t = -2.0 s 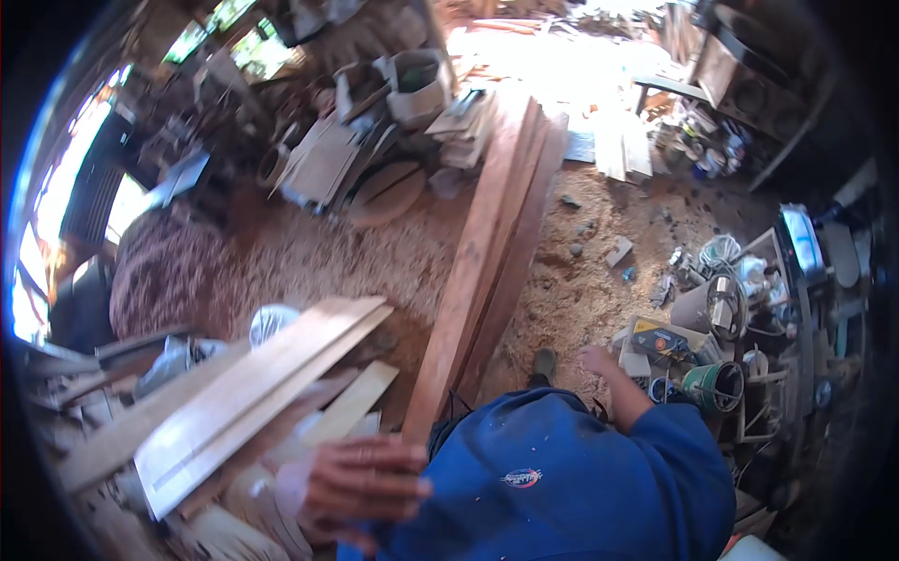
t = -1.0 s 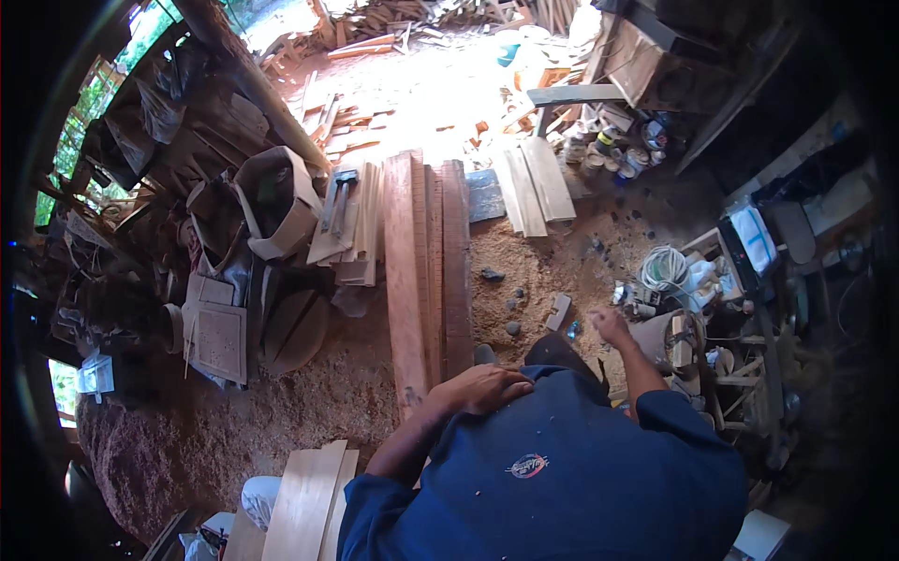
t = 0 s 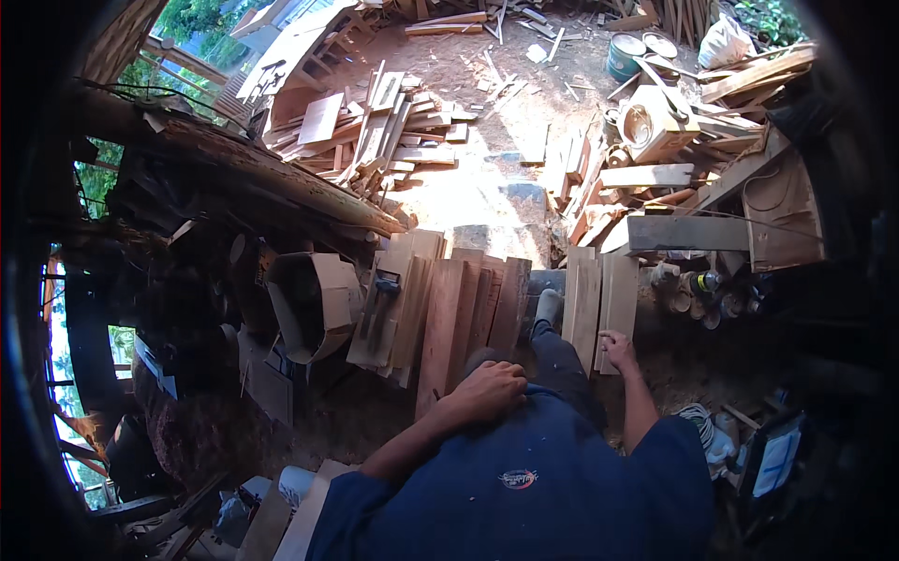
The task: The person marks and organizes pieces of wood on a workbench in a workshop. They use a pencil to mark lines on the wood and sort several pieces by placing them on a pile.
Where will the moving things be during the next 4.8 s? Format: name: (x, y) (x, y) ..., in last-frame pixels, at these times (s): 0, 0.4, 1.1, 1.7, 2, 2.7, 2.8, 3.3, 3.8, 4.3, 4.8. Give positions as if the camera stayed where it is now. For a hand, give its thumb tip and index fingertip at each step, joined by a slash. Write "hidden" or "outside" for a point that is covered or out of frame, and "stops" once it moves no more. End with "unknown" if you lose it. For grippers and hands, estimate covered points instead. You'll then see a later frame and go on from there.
left hand: (521, 405)/(514, 397) (518, 343)/(511, 331) (523, 219)/(519, 223) (475, 149)/(470, 154) (479, 123)/(476, 127) (490, 76)/(487, 79) (488, 71)/(486, 74) (473, 47)/(471, 51) (469, 15)/(468, 19) (449, 1)/(447, 5) outside
right hand: (605, 341)/(600, 336) (630, 305)/(627, 301) (629, 267)/(630, 267) (607, 214)/(606, 213) (560, 158)/(561, 157) (557, 138)/(556, 139) (558, 135)/(557, 137) (541, 96)/(541, 102) (522, 45)/(523, 49) (507, 32)/(507, 35) (438, 2)/(438, 3)

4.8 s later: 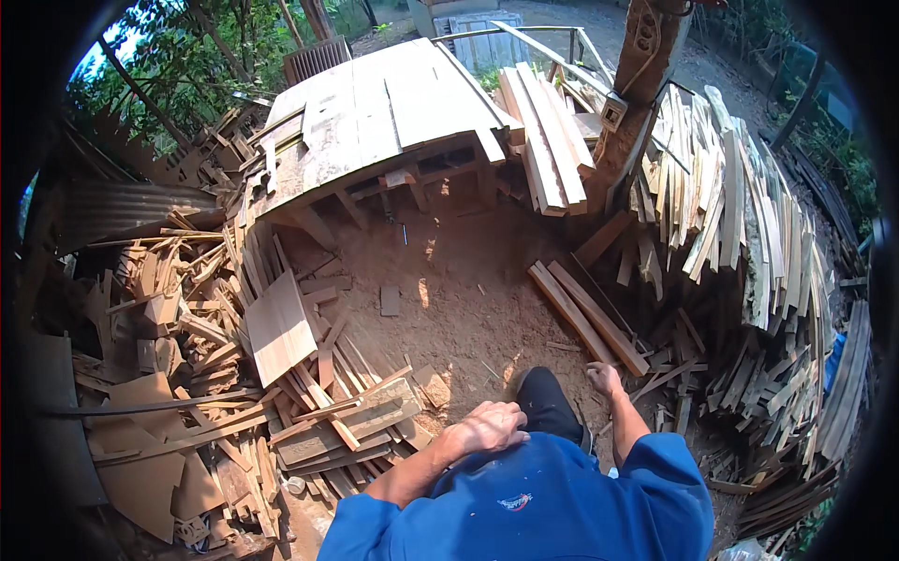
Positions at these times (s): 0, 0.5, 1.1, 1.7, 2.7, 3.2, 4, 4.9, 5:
orange pencil: hidden hidden hidden hidden (457, 73) (456, 75) (485, 70) (495, 125) (495, 125)
left hand: (537, 436)/(533, 422) (485, 255)/(476, 262) (479, 116)/(473, 114) (489, 107)/(490, 100) stops
right hand: (607, 372)/(606, 364) (531, 189)/(535, 184) outside outside (465, 69)/(459, 71) (465, 68)/(460, 74) (489, 64)/(482, 67) (511, 119)/(503, 122) (510, 120)/(502, 122)

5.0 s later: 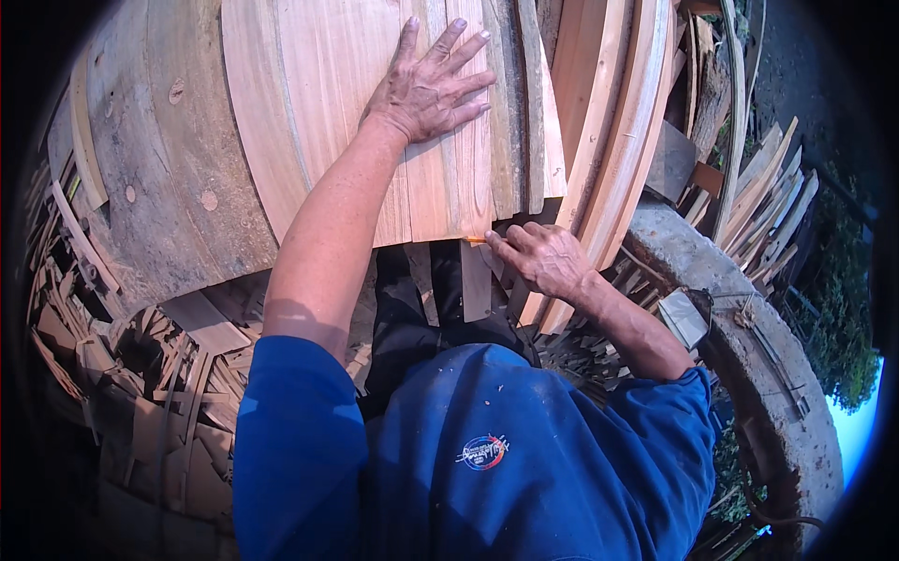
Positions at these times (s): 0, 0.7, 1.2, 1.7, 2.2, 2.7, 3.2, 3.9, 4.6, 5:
orange pencil: (476, 240) (509, 238) (496, 234) (611, 232) (586, 168) (535, 90) (541, 91) (459, 128) (463, 139) (520, 79)
wide pinkish wood panel: (319, 102) (319, 102) (319, 102) (319, 102) (319, 102) (319, 102) (319, 102) (319, 102) (317, 97) (271, 187)
pale wood strip with whitish streak: (428, 53) (428, 53) (428, 53) (428, 53) (428, 53) (428, 53) (428, 53) (421, 12) (422, 14) (447, 11)
pinkish grained wood strip: (473, 144) (473, 144) (449, 110) (609, 133) (634, 128) (640, 112) stops
left hand: (483, 103)/(486, 74) (469, 101)/(484, 80) (460, 93)/(489, 60) (453, 99)/(466, 60) (423, 99)/(451, 66) (423, 98)/(452, 64) (424, 99)/(452, 65) (420, 89)/(447, 55) outside (359, 94)/(341, 49)
right hand: (514, 257)/(497, 233) (499, 281)/(503, 253) (451, 276)/(487, 239) (560, 248)/(598, 232) (563, 187)/(587, 170) (510, 98)/(515, 100) (521, 97)/(521, 103) (418, 182)/(457, 141) (408, 189)/(459, 142) (463, 131)/(503, 96)

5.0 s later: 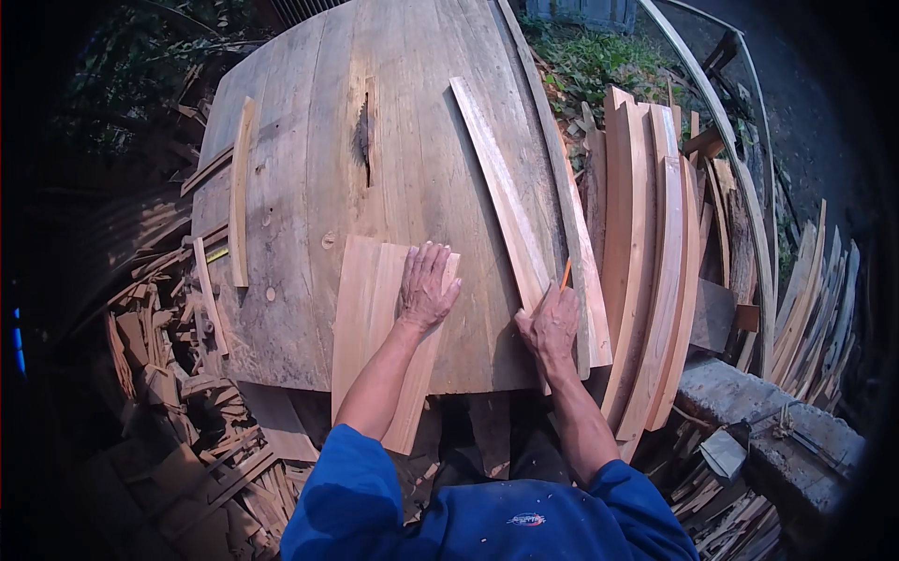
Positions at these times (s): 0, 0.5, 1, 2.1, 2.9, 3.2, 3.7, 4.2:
orange pencil: (566, 273) (555, 220) (663, 413) (617, 389) (424, 180) (423, 173) (424, 164) (426, 149)
wide pinkish wood panel: (386, 337) (317, 385) stops
pale wood strip with whitish streak: (513, 224) (470, 245) (477, 231) (448, 225) (409, 177) (409, 170) (412, 160) (428, 146)
left hand: (456, 284)/(445, 248) (332, 315)/(313, 291) (370, 272)/(354, 243) (364, 254)/(350, 228) (350, 204)/(339, 180) (351, 198)/(342, 173) (351, 189)/(342, 164) (350, 177)/(342, 153)
right hand: (527, 316)/(555, 288) (568, 276)/(560, 235) (659, 432)/(670, 404) (613, 382)/(634, 366) (419, 187)/(422, 158) (420, 182)/(422, 151) (420, 170)/(423, 141) (419, 158)/(424, 131)

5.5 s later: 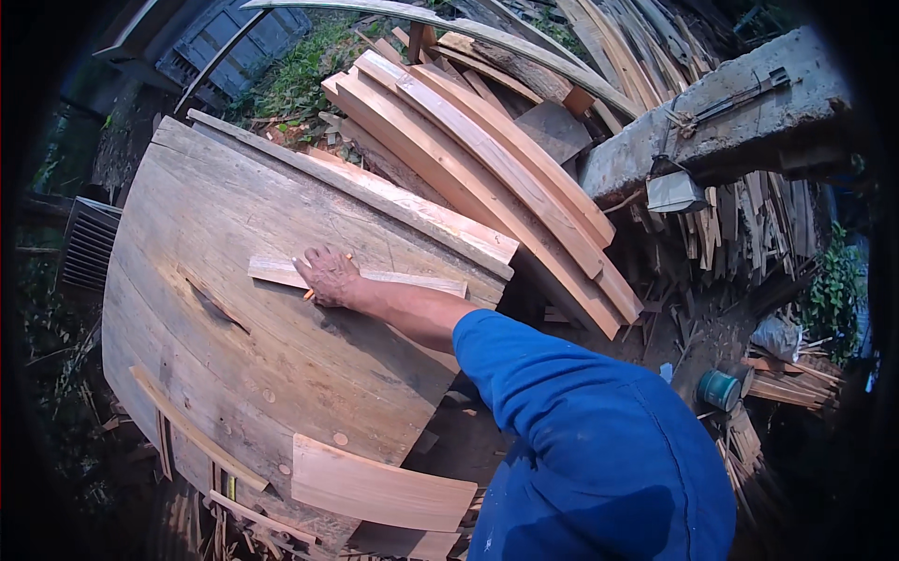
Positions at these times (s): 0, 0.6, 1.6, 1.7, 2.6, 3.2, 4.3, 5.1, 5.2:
orange pencil: (309, 295) (485, 230) (508, 225) (501, 229) (522, 319) (521, 329) (343, 192) (425, 200) (425, 195)
pale wood strip with whitish streak: (358, 282) (359, 282) (386, 280) (391, 279) (412, 280) (406, 277) (389, 287) (431, 277) (430, 274)
pinkish grained wood strip: (499, 157) (493, 151) (469, 208) (461, 209) (404, 237) (407, 241) (396, 249) (432, 235) (430, 232)
left hand: (462, 496)/(445, 498) (478, 490)/(470, 492) (425, 291)/(366, 293) (435, 295)/(376, 289) (461, 266)/(398, 276) (446, 248)/(387, 255) (439, 279)/(396, 266) (462, 284)/(422, 271) (463, 278)/(419, 270)
right hand: (315, 291)/(299, 260) (486, 235)/(492, 197) (493, 247)/(504, 222) (485, 250)/(494, 225) (518, 344)/(497, 284) (515, 343)/(500, 290) (358, 179)/(347, 188) (416, 244)/(433, 216) (417, 241)/(432, 213)

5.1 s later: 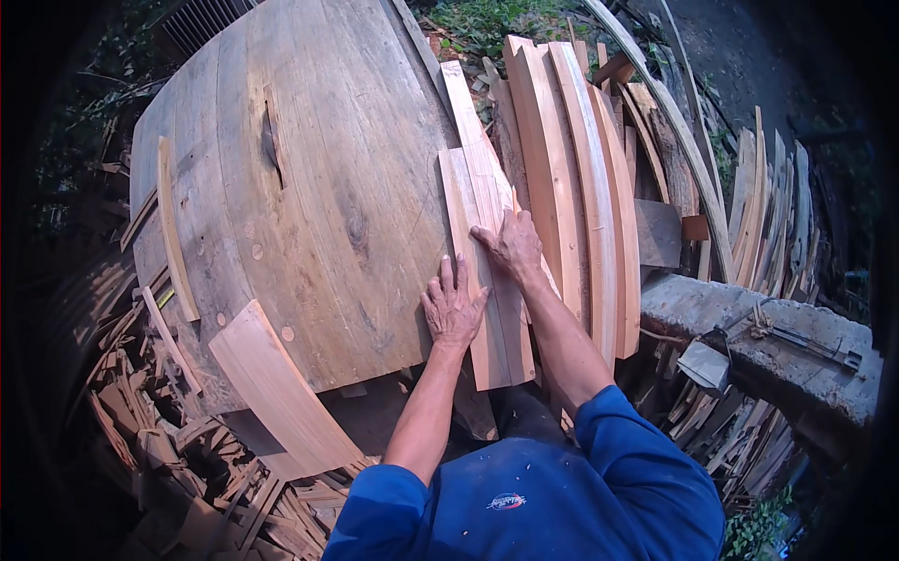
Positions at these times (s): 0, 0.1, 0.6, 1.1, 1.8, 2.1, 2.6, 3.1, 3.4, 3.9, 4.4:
orange pencil: (514, 201) (517, 197) (529, 207) (527, 193) (433, 239) (479, 167) (492, 187) (447, 236) (411, 199) (533, 172) (632, 252)
pale wood strip with whitish streak: (468, 266) (469, 264) (447, 277) (464, 286) (447, 328) stops
pinkish grained wood strip: (494, 231) (495, 228) (562, 211) (569, 201) (398, 288) (390, 281) (428, 270) (419, 292) (381, 259) (461, 186) (588, 171)
left hand: (488, 293)/(464, 256) (492, 289)/(463, 253) (463, 296)/(446, 259) (478, 311)/(462, 271) (305, 341)/(279, 309) (293, 341)/(266, 314) (308, 352)/(295, 335) (330, 351)/(334, 377) (307, 334)/(287, 296) (266, 341)/(243, 321) (429, 443)/(426, 428)
right hand: (478, 230)/(510, 219) (481, 229)/(510, 215) (583, 222)/(535, 215) (596, 191)/(539, 200) (438, 211)/(457, 244) (499, 164)/(491, 187) (520, 246)/(500, 201) (470, 276)/(453, 247) (435, 248)/(413, 211) (507, 226)/(522, 185) (595, 267)/(620, 263)

